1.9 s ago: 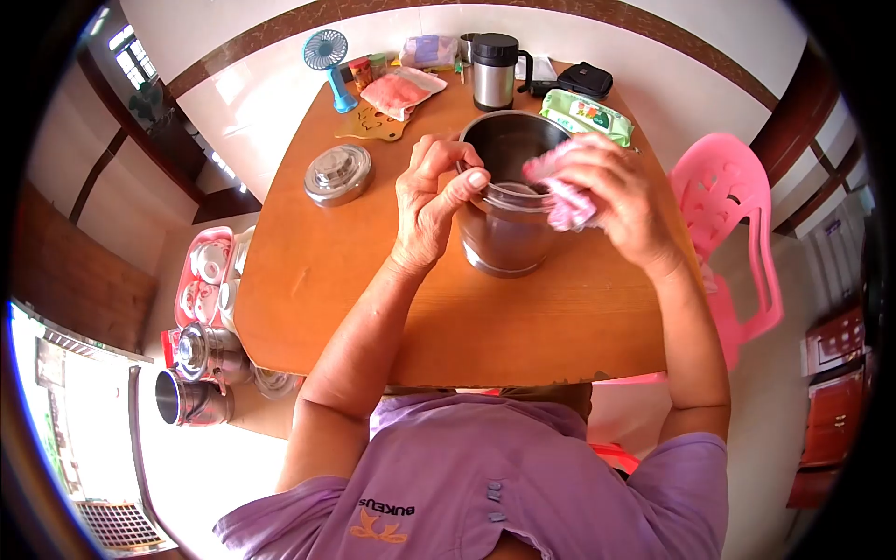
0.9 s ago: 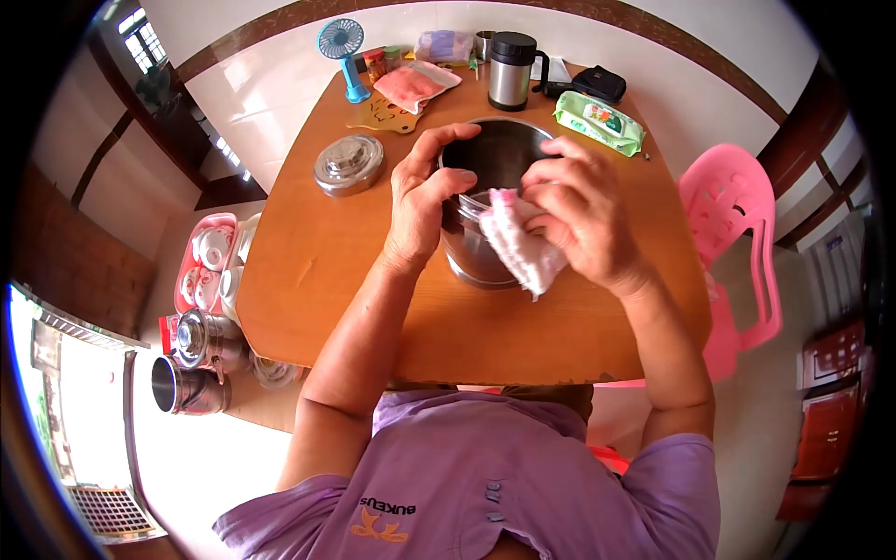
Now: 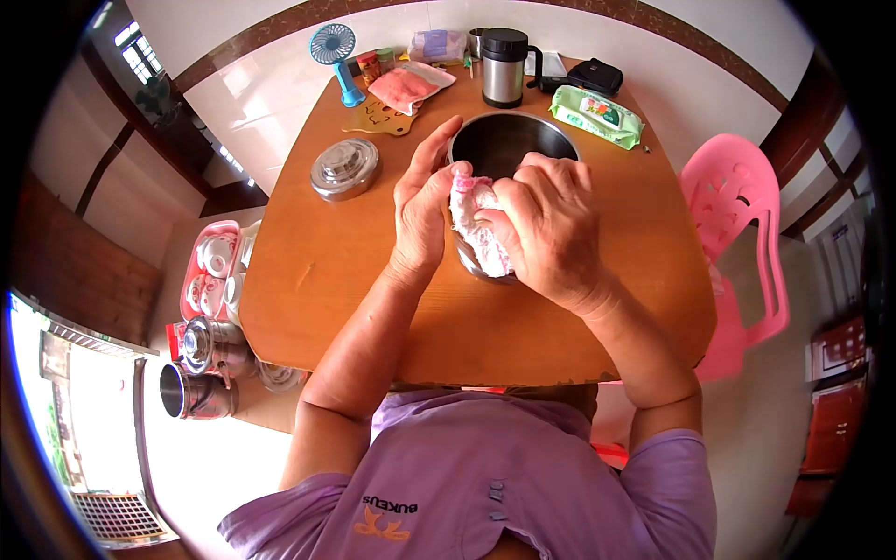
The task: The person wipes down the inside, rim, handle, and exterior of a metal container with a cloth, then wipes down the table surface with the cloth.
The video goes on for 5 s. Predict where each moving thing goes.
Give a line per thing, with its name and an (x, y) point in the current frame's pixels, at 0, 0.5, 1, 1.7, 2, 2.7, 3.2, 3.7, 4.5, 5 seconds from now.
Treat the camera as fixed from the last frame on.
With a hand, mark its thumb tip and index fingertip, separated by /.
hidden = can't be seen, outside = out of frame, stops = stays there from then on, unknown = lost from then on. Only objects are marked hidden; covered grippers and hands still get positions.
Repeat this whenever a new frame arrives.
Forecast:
stainless steel container with handle: (510, 193) (509, 197) (522, 198) (505, 188) (518, 184) (505, 178) (495, 172) (507, 178) (522, 241) (513, 244)
pink and white cloth: (480, 224) (584, 190) (584, 165) (547, 187) (574, 179) (529, 210) (542, 195) (560, 213) (517, 170) (482, 141)
left hand: (462, 169)/(455, 125) (457, 165)/(463, 121) (462, 165)/(468, 113) (466, 162)/(469, 144) (490, 183)/(479, 151) (498, 176)/(485, 162) (485, 167)/(477, 155) (520, 225)/(517, 169) (514, 256)/(505, 220) (507, 240)/(498, 211)
right hand: (488, 213)/(505, 199) (589, 177)/(581, 139) (599, 161)/(591, 148) (555, 202)/(563, 166) (589, 173)/(595, 156) (534, 219)/(551, 193) (555, 209)/(561, 186) (567, 234)/(576, 207) (526, 133)/(534, 124) (518, 172)/(483, 117)

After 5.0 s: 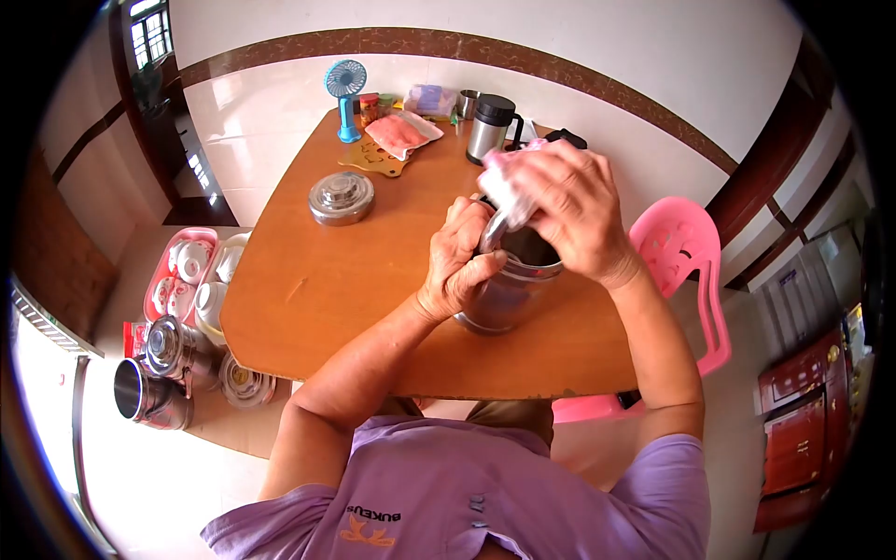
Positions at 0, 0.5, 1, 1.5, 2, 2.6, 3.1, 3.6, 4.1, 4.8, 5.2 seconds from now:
stainless steel container with handle: (510, 266) (515, 264) (525, 255) (530, 254) (530, 246) (498, 234) (498, 232) (504, 231) (489, 227) (496, 218) (489, 216)
pink and white cloth: (510, 185) (504, 187) (565, 175) (563, 190) (556, 207) (519, 247) (533, 257) (531, 255) (536, 239) (536, 227) (527, 236)
left hand: (506, 262)/(500, 241) (514, 247)/(495, 243) (509, 241)/(496, 244) (506, 245)/(497, 244) (496, 235)/(489, 242) (456, 213)/(452, 225) (456, 215)/(453, 226) (464, 217)/(459, 224) (452, 213)/(452, 191) (470, 196)/(455, 175) (460, 203)/(456, 186)
right hand: (527, 210)/(517, 169) (524, 188)/(516, 166) (564, 179)/(558, 158) (571, 201)/(559, 180) (557, 225)/(544, 210) (523, 255)/(518, 241) (540, 231)/(526, 239) (540, 233)/(530, 236) (540, 236)/(543, 214) (540, 245)/(548, 221) (520, 257)/(519, 244)

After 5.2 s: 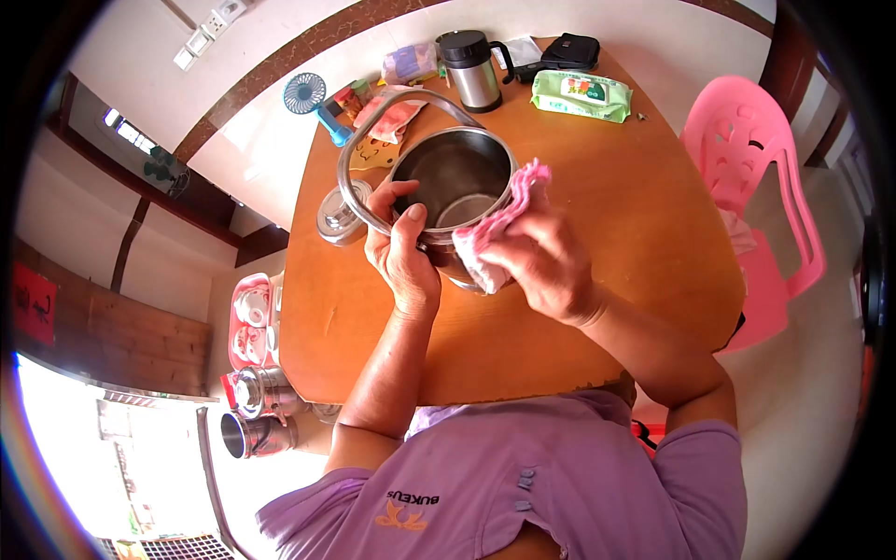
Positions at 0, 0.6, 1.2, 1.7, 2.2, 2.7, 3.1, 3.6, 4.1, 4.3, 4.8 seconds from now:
stainless steel container with handle: (459, 206) (461, 216) (451, 222) (449, 234) (448, 252) (451, 238) (442, 241) (449, 234) (469, 225) (475, 225) (478, 222)
pink and white cloth: (500, 228) (528, 160) (439, 148) (395, 187) (360, 209) (398, 225) (381, 201) (399, 241) (538, 135) (531, 126) (530, 122)
left hand: (413, 211)/(409, 186) (413, 210)/(392, 166) (413, 209)/(390, 166) (370, 207)/(384, 181) (378, 210)/(389, 202) (383, 215)/(392, 183) (380, 213)/(388, 186) (385, 216)/(389, 186) (393, 216)/(403, 179) stops
right hand: (500, 257)/(488, 246) (527, 151)/(519, 148) (434, 135)/(446, 135) (389, 178)/(388, 178) (381, 239)/(385, 230) (432, 251)/(433, 235) (390, 220)/(397, 210) (437, 261)/(414, 248) (565, 178)/(554, 160) (562, 160)/(547, 148) (547, 155)/(537, 146)

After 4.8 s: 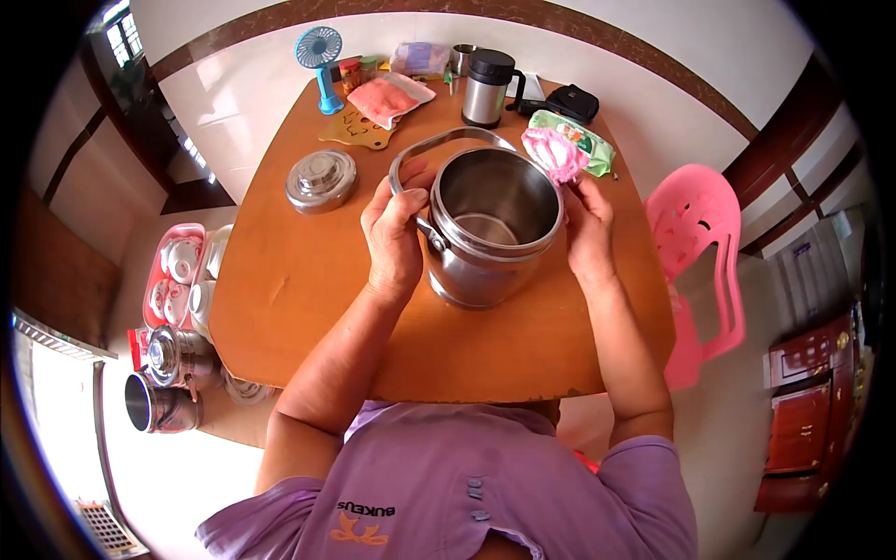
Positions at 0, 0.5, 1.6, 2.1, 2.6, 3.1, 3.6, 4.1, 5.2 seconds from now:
stainless steel container with handle: (491, 225) (476, 222) (456, 217) (459, 218) (464, 215) (527, 229) (528, 205) (510, 197) (513, 210)
pink and white cloth: (556, 154) (533, 246) (529, 242) (529, 250) (527, 249) (544, 252) (531, 252) (534, 255) (555, 220)
left hand: (414, 193)/(421, 162) (395, 188)/(420, 189) (383, 181)/(409, 173) (393, 181)/(418, 172) (387, 175)/(397, 165) (525, 256)/(522, 234) (515, 231)/(558, 176) (525, 211)/(553, 149) (538, 212)/(510, 225)
right hand: (560, 186)/(553, 176) (527, 234)/(519, 220) (534, 229)/(527, 233) (531, 234)/(523, 243) (534, 236)/(526, 243) (544, 222)/(535, 233) (529, 235)/(524, 245) (534, 230)/(526, 234) (556, 222)/(572, 198)

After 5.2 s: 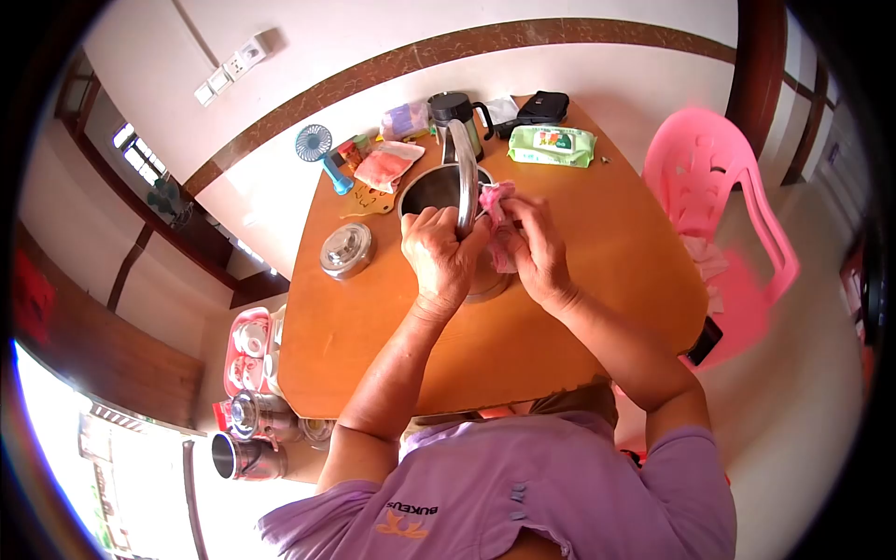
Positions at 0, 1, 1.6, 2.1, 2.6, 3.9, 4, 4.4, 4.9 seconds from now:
stainless steel container with handle: (459, 228) (457, 261) (467, 242) (472, 246) (486, 251) (469, 222) (462, 221) (453, 225) (456, 215)
pink and white cloth: (498, 224) (417, 214) (420, 245) (512, 190) (432, 225) (476, 175) (468, 176) (399, 209) (489, 160)
left hand: (483, 222)/(460, 241) (422, 249)/(423, 241) (419, 243)/(420, 236) (431, 250)/(429, 240) (443, 251)/(438, 235) (410, 243)/(422, 235) (407, 244)/(419, 235) stops
right hand: (504, 225)/(503, 200) (424, 212)/(409, 198) (428, 248)/(416, 234) (500, 182)/(507, 191) (449, 246)/(431, 217) (490, 197)/(483, 171) (479, 204)/(470, 182) (418, 210)/(387, 201) (488, 155)/(471, 149)

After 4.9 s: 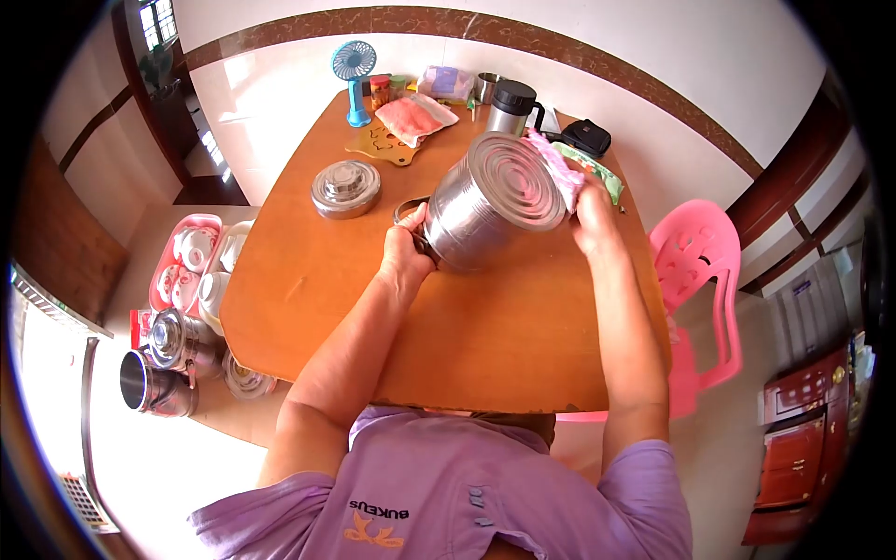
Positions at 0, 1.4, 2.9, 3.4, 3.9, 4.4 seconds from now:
stainless steel container with handle: (490, 203) (486, 213) (498, 215) (530, 208) (524, 210) (510, 187)
pink and white cloth: (560, 171) (486, 168) (570, 202) (608, 203) (608, 205) (489, 233)
left hand: (423, 205)/(436, 204) (432, 200)/(436, 202) (424, 196)/(432, 195) (456, 211)/(474, 205) (460, 220)/(484, 216) (431, 205)/(469, 202)
right hand: (564, 166)/(546, 151) (487, 164)/(482, 147) (572, 191)/(561, 183) (605, 224)/(598, 195) (601, 225)/(627, 191) (481, 283)/(478, 251)

